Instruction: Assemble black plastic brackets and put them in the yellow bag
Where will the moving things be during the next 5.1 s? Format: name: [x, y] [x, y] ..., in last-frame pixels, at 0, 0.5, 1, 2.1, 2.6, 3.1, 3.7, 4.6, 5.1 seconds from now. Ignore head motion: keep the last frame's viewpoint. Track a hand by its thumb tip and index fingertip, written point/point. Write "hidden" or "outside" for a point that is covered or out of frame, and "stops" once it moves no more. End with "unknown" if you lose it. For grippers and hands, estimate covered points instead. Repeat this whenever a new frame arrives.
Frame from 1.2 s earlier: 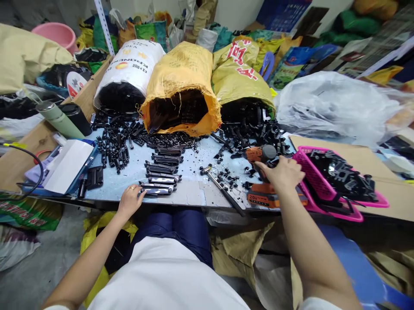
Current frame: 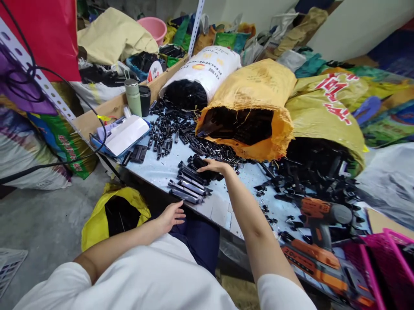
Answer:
bunch of black plastic brackets: [192, 180] [155, 208] [116, 224] hidden hidden hidden hidden hidden hidden
wide black plastic bracket body: hidden hidden hidden hidden [218, 162] [218, 198] [217, 189] [228, 188] [217, 199]
short black plastic lever: hidden hidden hidden hidden [179, 144] [208, 170] [205, 170] [224, 181] [210, 182]
left hand: [181, 200]/[181, 205] [144, 205]/[147, 202] unknown
right hand: [199, 171]/[201, 163] [150, 202]/[153, 185] [114, 215]/[123, 211] [213, 127]/[222, 128] [217, 160]/[214, 157] [220, 204]/[222, 201] [216, 190]/[216, 182] [222, 189]/[227, 176] [220, 187]/[218, 178]

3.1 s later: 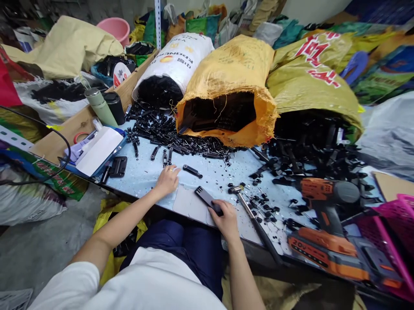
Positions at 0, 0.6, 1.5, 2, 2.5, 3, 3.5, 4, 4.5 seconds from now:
wide black plastic bracket body: [208, 200] [203, 191] [210, 191] [204, 203] [195, 200] [190, 199] [187, 200] [184, 199] [184, 199]
short black plastic lever: [192, 171] [183, 174] [202, 184] [193, 186] [184, 191] [176, 195] [173, 195] [170, 194] [168, 194]
long black plastic bracket arm: hidden hidden hidden hidden [263, 170] [207, 219] [203, 217] [202, 215] [202, 209]
left hand: [176, 176]/[180, 169] [188, 175]/[184, 175] [202, 190]/[206, 178] [190, 187]/[194, 180] [190, 198]/[199, 195] [202, 208]/[204, 201] [200, 228]/[201, 203] [198, 221]/[198, 201] [197, 213]/[195, 200]
right hand: [210, 207]/[213, 202] [202, 192]/[202, 182] [204, 194]/[207, 176] [206, 188]/[202, 178] [262, 159]/[259, 163] [214, 225]/[215, 219] [206, 223]/[209, 220] [205, 219]/[208, 216] [209, 212]/[210, 210]

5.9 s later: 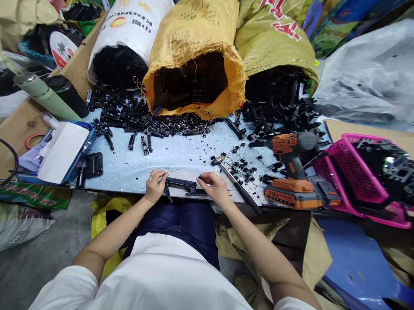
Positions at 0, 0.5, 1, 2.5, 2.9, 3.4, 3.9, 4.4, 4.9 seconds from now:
wide black plastic bracket body: [181, 183] [181, 184] [182, 183] [201, 252] [185, 168] [178, 144] [173, 146] stops
long black plastic bracket arm: [199, 193] [196, 194] [213, 193] [218, 254] hidden hidden hidden hidden hidden
wide black plastic bracket body: hidden hidden hidden hidden hidden hidden hidden [211, 134] [194, 174]
short black plastic lever: [132, 141] [132, 141] [132, 141] [132, 141] [132, 141] [132, 141] [132, 140] [149, 153] [161, 163]
left hand: [167, 176]/[165, 174] [166, 183]/[169, 181] [173, 191]/[170, 196] [181, 232]/[191, 236] [193, 176]/[189, 157] [175, 146]/[171, 136] [134, 146]/[128, 144] [151, 154]/[149, 147] [173, 182]/[175, 169]
right hand: [199, 180]/[201, 179] [198, 193]/[195, 183] [167, 188]/[162, 176] [228, 259]/[207, 238] [188, 136]/[187, 133] [191, 99]/[203, 93] [196, 103]/[209, 100] [219, 139]/[221, 137] [202, 193]/[196, 190]

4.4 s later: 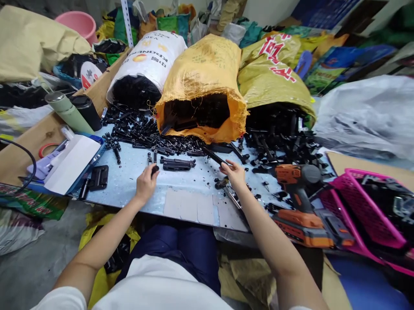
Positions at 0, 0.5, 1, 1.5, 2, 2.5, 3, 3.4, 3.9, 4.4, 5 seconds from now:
wide black plastic bracket body: [216, 158] [198, 197] [190, 203] [195, 199] [192, 196] [193, 205] [187, 206] [184, 202] [182, 202] [193, 200] [193, 200]
short black plastic lever: [155, 171] [166, 181] [179, 193] [186, 195] [185, 193] [179, 197] [173, 201] [170, 199] [168, 198] [177, 207] [177, 207]
long black plastic bracket arm: hidden hidden hidden hidden [245, 157] [235, 170] [222, 186] [205, 220] [200, 212] [210, 213] [212, 214]
left hand: [157, 172]/[155, 165] [176, 202]/[178, 188] [176, 199]/[180, 189] [185, 199]/[189, 187] [184, 195]/[188, 187] [178, 200]/[188, 194] [205, 193]/[209, 184] [188, 205]/[190, 200] [196, 218]/[192, 202] [216, 163]/[215, 160] [189, 174]/[187, 171]
right hand: [224, 163]/[225, 161] [205, 217]/[199, 214] [190, 190]/[185, 181] [190, 203]/[189, 186] [188, 200]/[185, 185] unknown

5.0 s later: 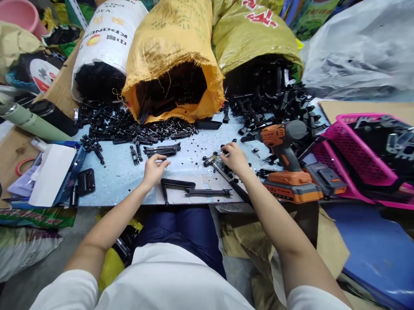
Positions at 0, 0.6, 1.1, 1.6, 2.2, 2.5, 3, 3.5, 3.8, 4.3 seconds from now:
wide black plastic bracket body: [179, 184] [179, 186] [183, 188] [183, 188] [182, 216] [164, 160] [160, 157] stops
long black plastic bracket arm: [208, 193] [208, 193] [199, 192] [198, 190] hidden hidden hidden hidden hidden hidden
wide black plastic bracket body: [208, 125] [208, 125] [208, 125] [208, 125] [208, 125] [201, 125] [169, 174] [160, 188] [161, 188] [169, 179]
short black plastic lever: hidden hidden hidden [133, 155] [133, 155] [133, 155] [133, 154] [107, 190] [106, 184] [138, 171]
left hand: [171, 159]/[169, 157] [164, 186]/[167, 181] [180, 198]/[186, 185] [184, 185]/[176, 183] [166, 225]/[180, 192] [172, 161]/[168, 148] [139, 161]/[133, 161] [127, 166]/[127, 161] [105, 190]/[99, 181] [141, 175]/[142, 175]
right hand: [222, 154]/[219, 151] [194, 186]/[191, 184] [198, 196]/[193, 184] [198, 196]/[209, 189] [181, 186]/[170, 173] [197, 126]/[203, 121] [177, 158]/[181, 148] [158, 197]/[150, 186] [168, 190]/[152, 186] [166, 168]/[162, 161]

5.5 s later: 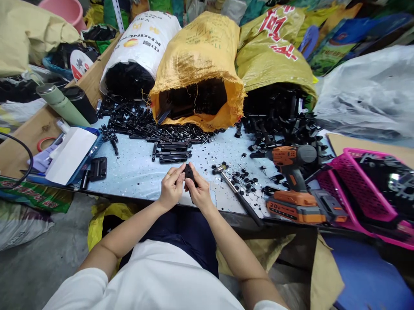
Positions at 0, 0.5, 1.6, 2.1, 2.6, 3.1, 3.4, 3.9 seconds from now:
wide black plastic bracket body: [190, 175] [188, 188] [182, 189] [180, 190] [175, 189] [188, 191] stops
short black plastic lever: [183, 172] hidden hidden hidden [160, 187] [177, 197] stops
long black plastic bracket arm: hidden hidden hidden [198, 205] [192, 197] [201, 196] [205, 204] [210, 203]
left hand: [183, 175]/[187, 164] [179, 187]/[188, 180] [182, 188]/[184, 176] [192, 192]/[191, 179] [191, 203]/[187, 188] [205, 179]/[206, 168] [210, 144]/[213, 142] [206, 146]/[207, 143]
right hand: [188, 180]/[190, 163] [239, 136]/[250, 130] unknown

